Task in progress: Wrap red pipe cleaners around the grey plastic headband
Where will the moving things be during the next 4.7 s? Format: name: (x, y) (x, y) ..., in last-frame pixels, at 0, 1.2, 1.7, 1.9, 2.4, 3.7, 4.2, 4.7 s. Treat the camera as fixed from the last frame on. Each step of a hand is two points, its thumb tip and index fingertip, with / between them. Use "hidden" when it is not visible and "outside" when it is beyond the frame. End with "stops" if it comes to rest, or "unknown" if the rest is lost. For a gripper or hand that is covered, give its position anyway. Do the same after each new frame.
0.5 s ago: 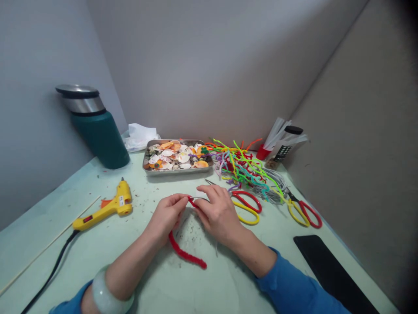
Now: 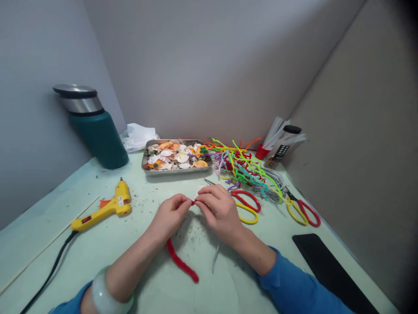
grey plastic headband: (217, 249) (214, 212) (213, 206) (213, 204) (213, 201) (216, 201) (214, 200) (216, 245)
left hand: (195, 200)/(191, 207) (199, 204)/(199, 204) (194, 196)/(192, 202) (192, 196)/(190, 202) (192, 195)/(187, 204) (194, 198)/(188, 205) (192, 198)/(185, 205) (193, 201)/(189, 206)
right hand: (199, 201)/(196, 203) (197, 206)/(197, 211) (195, 202)/(194, 210) (194, 209)/(196, 212) (195, 205)/(197, 204) (196, 201)/(198, 205) (194, 203)/(194, 205) (193, 211)/(194, 207)

